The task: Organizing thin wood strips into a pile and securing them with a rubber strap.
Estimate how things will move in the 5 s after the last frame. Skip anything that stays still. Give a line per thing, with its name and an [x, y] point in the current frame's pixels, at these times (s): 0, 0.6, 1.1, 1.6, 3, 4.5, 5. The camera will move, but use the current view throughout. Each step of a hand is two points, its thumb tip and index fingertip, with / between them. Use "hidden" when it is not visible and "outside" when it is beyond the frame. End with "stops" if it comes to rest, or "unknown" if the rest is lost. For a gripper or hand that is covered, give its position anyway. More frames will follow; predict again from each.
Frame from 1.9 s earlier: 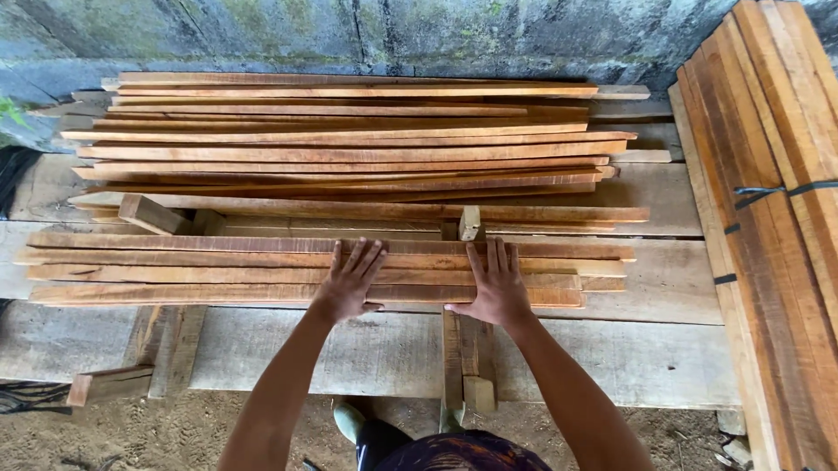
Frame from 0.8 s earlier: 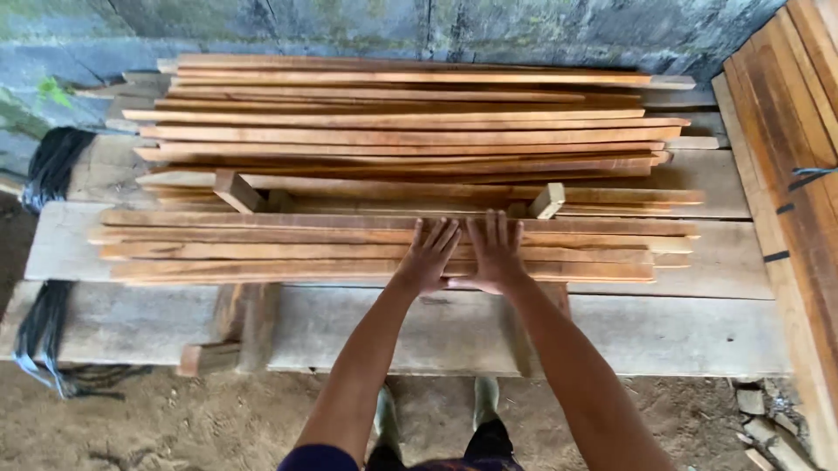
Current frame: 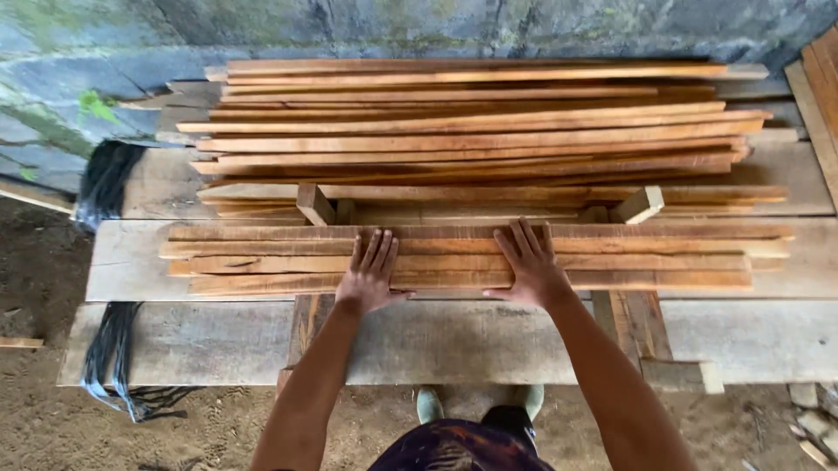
left hand: [414, 291]/[399, 237] [408, 291]/[400, 231] [407, 291]/[395, 231] [391, 297]/[393, 239] [289, 289]/[286, 246] [258, 285]/[242, 255] [243, 285]/[216, 268]
right hand: [486, 290]/[492, 231] [450, 292]/[460, 224] [436, 290]/[442, 223] [439, 296]/[442, 225] [334, 291]/[331, 233] [338, 283]/[350, 259] [340, 285]/[355, 258]

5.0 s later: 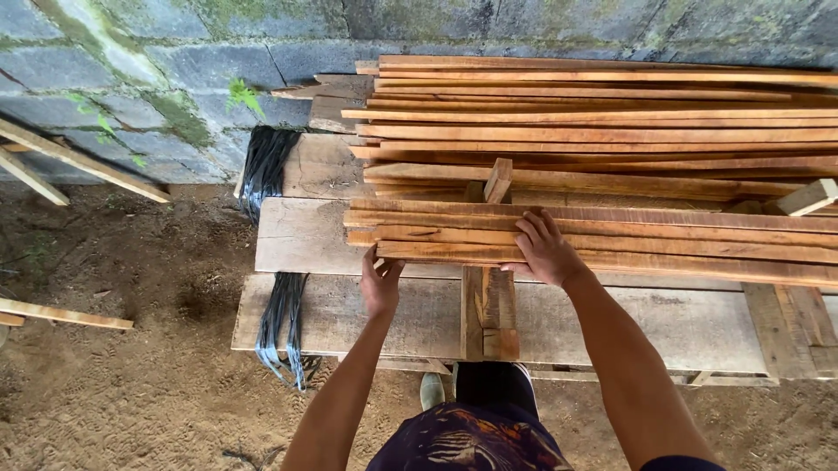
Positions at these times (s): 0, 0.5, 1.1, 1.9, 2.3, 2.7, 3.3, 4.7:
stack of thin wood strips with a dark knot: [628, 246] [628, 246] [628, 246] [628, 246] [633, 248] [638, 245] [642, 246] [649, 246]
left hand: [402, 261]/[373, 245] [405, 262]/[377, 245] [403, 263]/[381, 249] [354, 254]/[333, 247] [348, 251]/[342, 239] [347, 249]/[341, 233] [361, 269]/[350, 235] [404, 282]/[388, 240]
right hand: [504, 265]/[521, 240] [508, 265]/[524, 241] [512, 267]/[524, 240] [526, 242]/[525, 232] [521, 249]/[517, 230] [522, 250]/[519, 229] [529, 249]/[521, 229] [528, 246]/[520, 229]

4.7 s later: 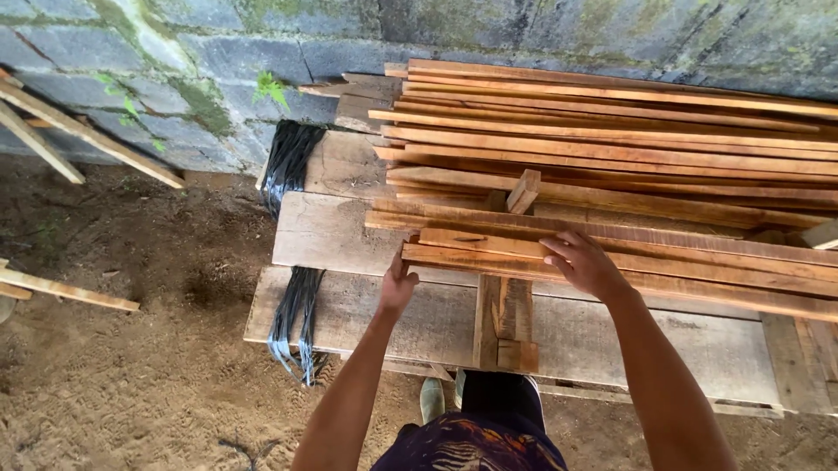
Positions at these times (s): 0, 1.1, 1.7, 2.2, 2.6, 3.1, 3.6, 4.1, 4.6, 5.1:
stack of thin golden wood strips: [646, 250] [646, 250] [646, 250] [646, 250] [653, 249] [650, 246] [676, 253] stops
left hand: [418, 284]/[405, 240] [424, 266]/[411, 228] [419, 266]/[412, 227] [384, 246]/[358, 214] [369, 231]/[360, 208] [369, 229]/[359, 202] [388, 240]/[390, 214] [399, 237]/[406, 221] [413, 235]/[411, 221] [412, 237]/[410, 222]
right hand: [548, 259]/[540, 241] [528, 265]/[517, 250] [522, 267]/[516, 248] [518, 256]/[514, 243] [508, 252]/[512, 222] [475, 233]/[479, 214] [514, 240]/[519, 226] [516, 243]/[518, 227] [510, 242]/[506, 229] [510, 242]/[504, 232]

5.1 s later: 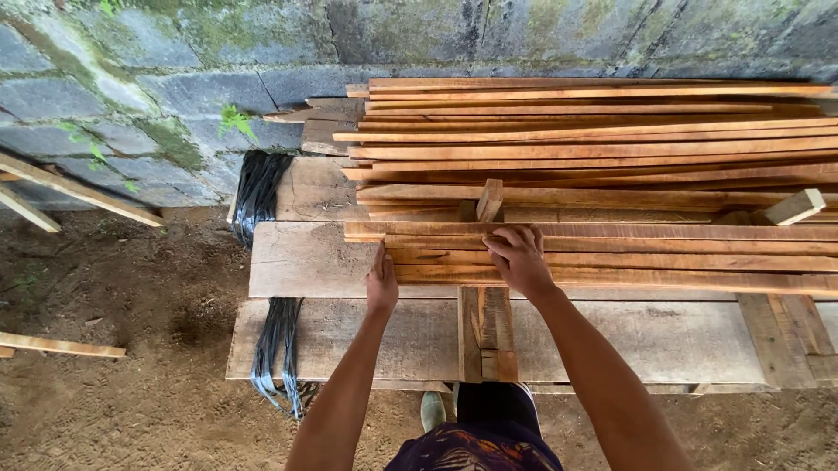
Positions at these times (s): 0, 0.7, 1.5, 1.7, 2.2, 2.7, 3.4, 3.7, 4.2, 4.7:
stack of thin reddish-brown wood strips: [628, 230] [628, 230] [630, 230] [642, 231] [656, 232] [661, 232] [658, 235] [658, 233] stops
left hand: [391, 258]/[387, 242] [358, 250]/[340, 238] [348, 250]/[346, 228] [359, 261]/[355, 230] [376, 279]/[377, 231] [377, 279]/[384, 232] [376, 278]/[391, 236] [374, 278]/[389, 237] [375, 273]/[392, 234] [451, 259]/[456, 238]
right hand: [488, 251]/[482, 242] [492, 245]/[491, 225] [505, 237]/[505, 221] [520, 238]/[520, 221] [554, 241]/[552, 225] [552, 244]/[552, 227] [547, 247]/[548, 230] [545, 248]/[544, 231] [542, 247]/[536, 225] [538, 268]/[544, 233]

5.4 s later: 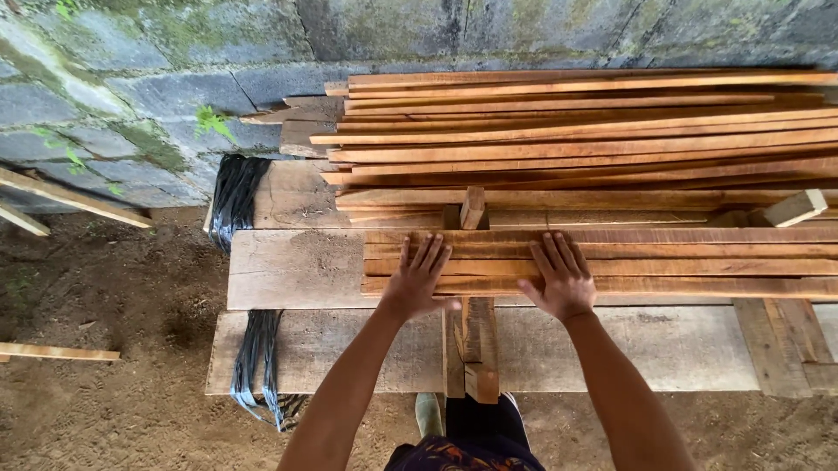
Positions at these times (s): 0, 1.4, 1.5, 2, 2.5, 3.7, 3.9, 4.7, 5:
stack of thin orange wood strips: [631, 285] [631, 285] [631, 285] [631, 285] [631, 285] [625, 286] [624, 295] [625, 335] [609, 327]
left hand: [459, 302]/[451, 244] [473, 300]/[483, 248] [458, 297]/[474, 243] [454, 284]/[463, 230] [496, 290]/[505, 240] [474, 288]/[512, 243] [472, 293]/[509, 249] [473, 326]/[506, 286] [467, 319]/[476, 305]
right hand: [518, 277]/[528, 240] [536, 299]/[522, 252] [567, 296]/[559, 247] [650, 288]/[655, 235] [663, 289]/[656, 244] [671, 287]/[656, 250] [673, 297]/[657, 257] [678, 328]/[662, 293] [667, 325]/[668, 311]

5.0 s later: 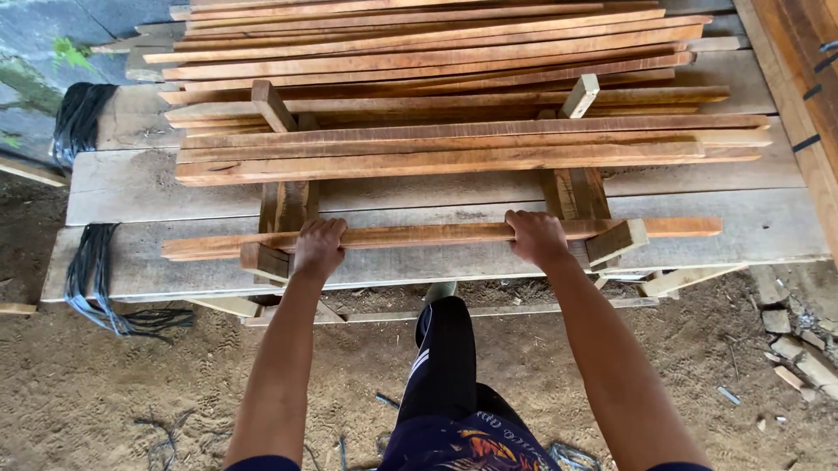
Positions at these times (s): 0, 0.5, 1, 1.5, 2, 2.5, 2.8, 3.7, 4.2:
stack of thin orange wood strips: [439, 234] [437, 236] [435, 232] [439, 231] [444, 225] [456, 218] stops
stack of thin wood strips with a dark knot: [439, 162] [439, 162] [439, 162] [439, 162] [439, 162] [439, 162] [452, 164] [462, 162] [465, 173]
left hand: [336, 246]/[340, 231] [367, 255]/[359, 238] [422, 234]/[412, 240] [364, 223]/[354, 235] [370, 222]/[367, 224] [342, 170]/[344, 187] [337, 178]/[334, 188] [366, 165]/[363, 168] [371, 185]/[362, 193]
right hand: [515, 240]/[514, 226] [488, 251]/[497, 235] [490, 223]/[500, 238] [515, 218]/[524, 233] [514, 219]/[521, 223] [551, 146]/[542, 174] [557, 159]/[547, 177] [526, 156]/[531, 154] [521, 176]/[533, 186]

